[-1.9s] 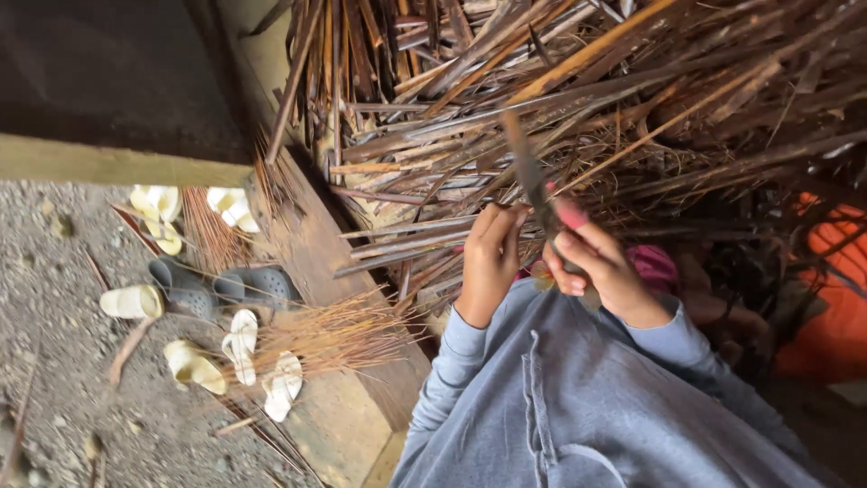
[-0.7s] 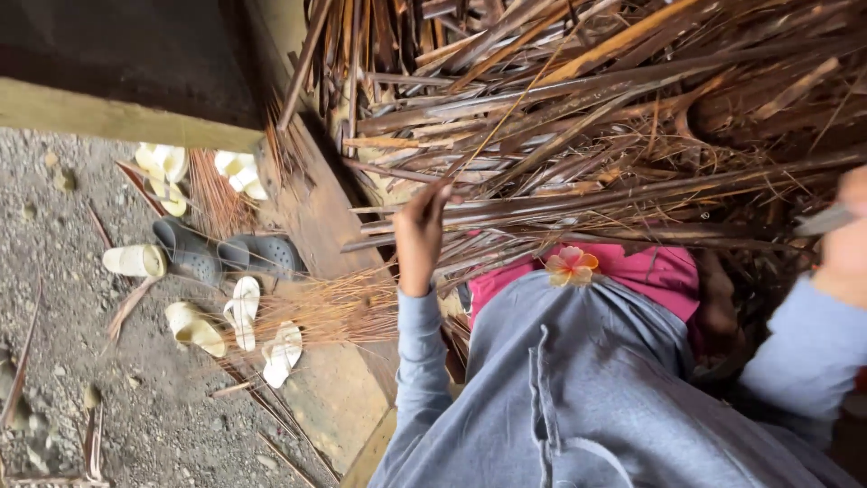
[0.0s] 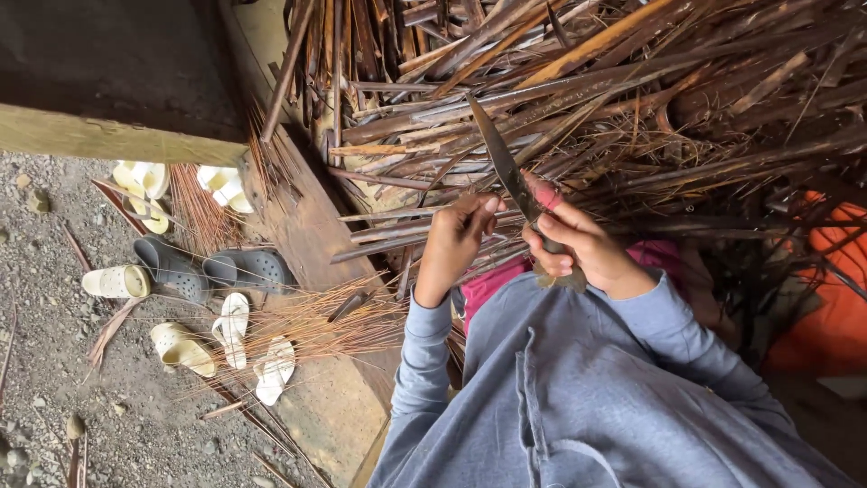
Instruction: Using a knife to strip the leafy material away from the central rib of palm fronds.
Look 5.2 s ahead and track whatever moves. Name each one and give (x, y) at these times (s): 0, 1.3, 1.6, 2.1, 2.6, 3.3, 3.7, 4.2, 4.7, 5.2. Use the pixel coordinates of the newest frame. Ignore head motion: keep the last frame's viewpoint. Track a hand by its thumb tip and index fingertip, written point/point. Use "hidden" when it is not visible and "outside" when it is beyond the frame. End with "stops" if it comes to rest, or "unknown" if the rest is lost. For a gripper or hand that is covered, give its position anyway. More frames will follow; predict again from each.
knife: (519, 187) (822, 104) (722, 136) (552, 191) (523, 244) (563, 179) (562, 182) (632, 129) (751, 120) (547, 160)
thin palm frond rib: (596, 142) (582, 143) (451, 202) (278, 250) (405, 228) (610, 171) (572, 197) (571, 187) (506, 164) (585, 133)
left hand: (495, 201)/(507, 210) (329, 225)/(345, 212) (243, 226)/(256, 213) (258, 268)/(282, 252) (348, 248)/(369, 256) (534, 223)/(528, 199) (530, 217)/(542, 226) (517, 233)/(530, 225) (462, 220)/(470, 203) (516, 208)/(523, 192)
right hand: (538, 222)/(521, 180) (841, 84)/(860, 61) unknown

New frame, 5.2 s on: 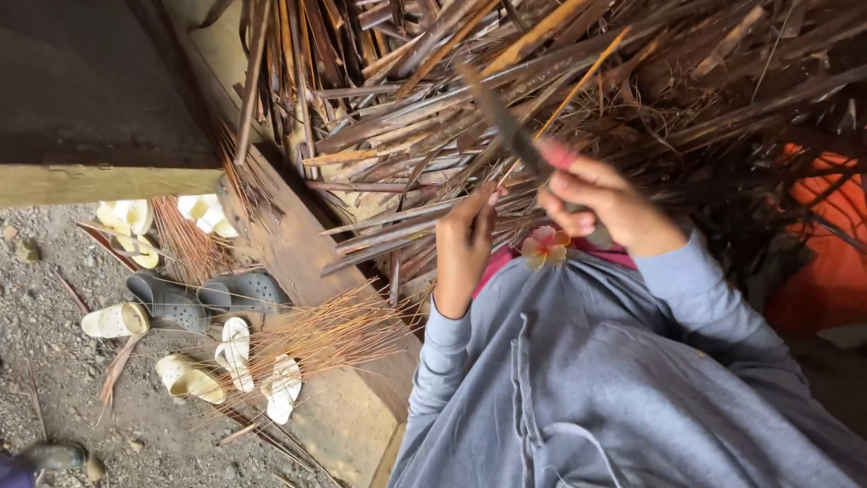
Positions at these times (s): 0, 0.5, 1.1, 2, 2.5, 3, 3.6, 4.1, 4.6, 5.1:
knife: (522, 146) (609, 94) (745, 133) (682, 73) (669, 41) (655, 55) (545, 140) (552, 190) (547, 176) (539, 197)
thin palm frond rib: (555, 115) (513, 121) (345, 276) hidden hidden hidden hidden hidden hidden hidden
long brown palm frond: hidden hidden hidden hidden outside outside (432, 12) (701, 45) (693, 78) (714, 90)
left hand: (496, 200)/(501, 183) (467, 207)/(479, 202) (328, 284)/(337, 274) (361, 42)/(354, 34) (347, 11)/(323, 3) (369, 45)/(382, 53) (465, 153)/(488, 158) (535, 200)/(527, 216) (528, 197)/(527, 168) (516, 198)/(522, 217)
right hand: (558, 187)/(535, 146) (622, 130)/(609, 95) (763, 89)/(752, 101) (662, 118)/(682, 79) (652, 82)/(658, 54) (654, 82)/(648, 74) (578, 178)/(551, 139) (589, 231)/(559, 175) (582, 212)/(552, 175) (582, 228)/(558, 205)

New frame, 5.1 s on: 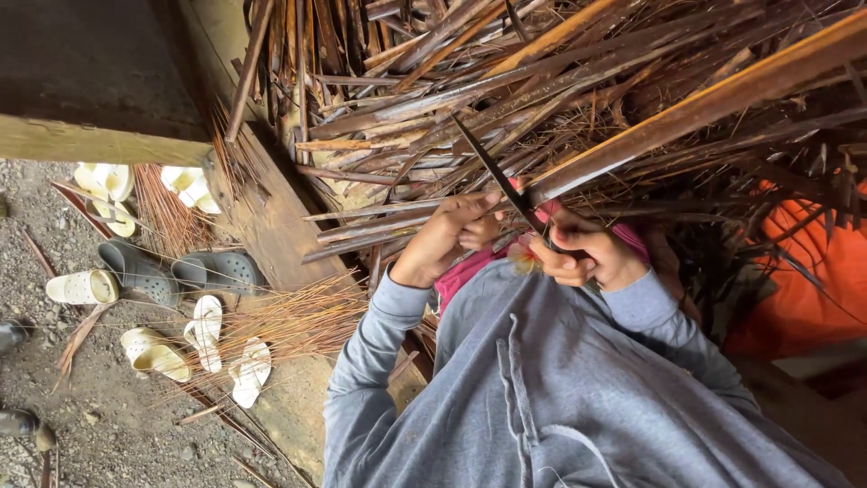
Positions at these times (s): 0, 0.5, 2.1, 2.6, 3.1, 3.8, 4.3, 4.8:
knife: (518, 201) (513, 203) (604, 98) (797, 136) (667, 159) (480, 194) (475, 215) (555, 126)
long brown palm frond: (691, 111) (618, 90) (554, 141) (553, 180) (279, 108) (535, 102) (530, 133) (552, 130)
left hand: (493, 198)/(497, 218) (509, 237)/(508, 210) (314, 254)/(324, 241) (243, 258)/(251, 250) (307, 230)/(302, 194) (457, 216)/(472, 246) (466, 221)/(475, 241) (452, 241)/(442, 249)
right hand: (556, 235)/(535, 210) (550, 229)/(517, 190) (611, 142)/(618, 99) (833, 39)/(820, 66) unknown

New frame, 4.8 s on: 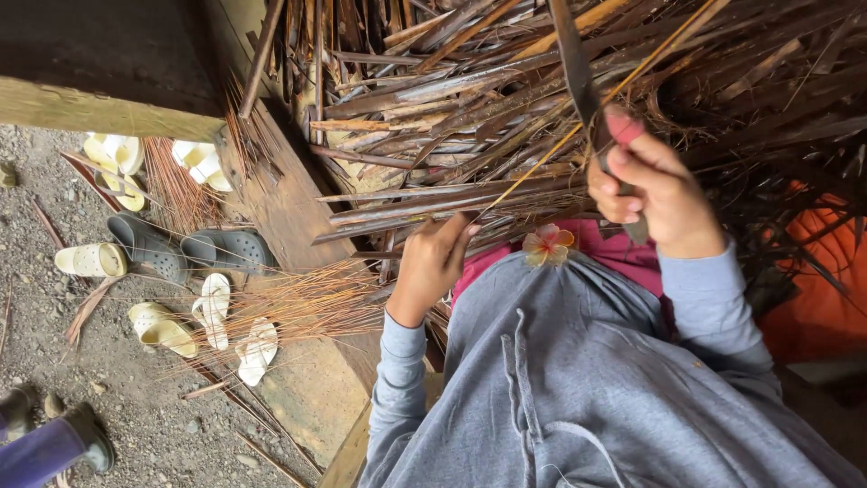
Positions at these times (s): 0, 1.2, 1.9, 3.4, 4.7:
knife: (592, 115) (699, 103) (501, 189) outside (542, 190)
long brown palm frond: (589, 119) (576, 176) (623, 104) (312, 212) (585, 150)
left hand: (474, 230)/(463, 238) (385, 217)/(397, 212) (499, 193)/(507, 202) (70, 313)/(76, 294) (532, 210)/(539, 224)
right hand: (609, 158)/(586, 103) (699, 142)/(711, 94) (529, 226)/(511, 181) (855, 141)/(828, 142) (573, 228)/(544, 173)

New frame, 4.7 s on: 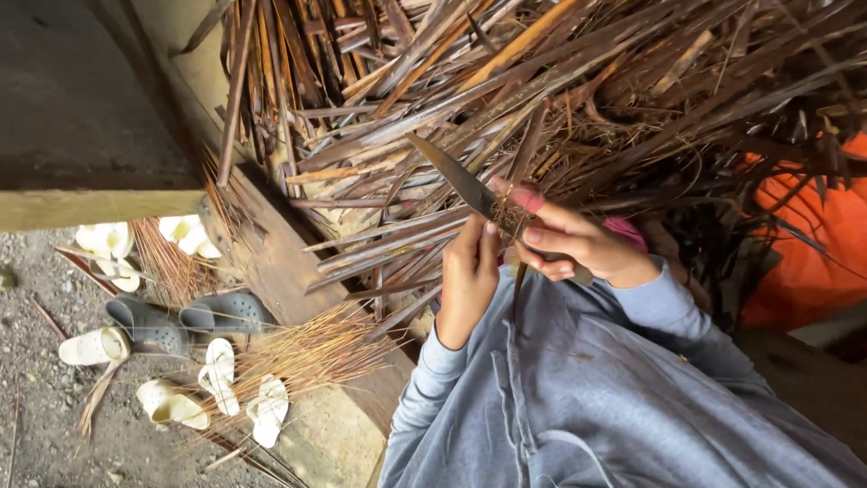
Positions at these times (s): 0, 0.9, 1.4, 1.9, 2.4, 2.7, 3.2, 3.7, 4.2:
knife: (493, 206) (495, 205) (621, 99) (522, 138) (595, 111) (635, 96) (629, 102) (591, 104) (572, 132)
long brown palm frond: (526, 163) (530, 163) (509, 170) (499, 174) (314, 335) hidden hidden hidden hidden
dark brown palm frond: hidden hidden hidden hidden hidden hidden (310, 66) (312, 120) (333, 98)
left hand: (490, 226)/(501, 237) (484, 221)/(487, 236) (467, 230)/(481, 228) (454, 231)/(467, 221) (288, 334)/(300, 327) (305, 291)/(309, 294) (342, 110)/(321, 110) (277, 105)/(283, 111) (289, 36)/(284, 22)
right hand: (527, 236)/(493, 190) (529, 226)/(506, 176) (617, 140)/(622, 132) (549, 184)/(540, 161) unknown

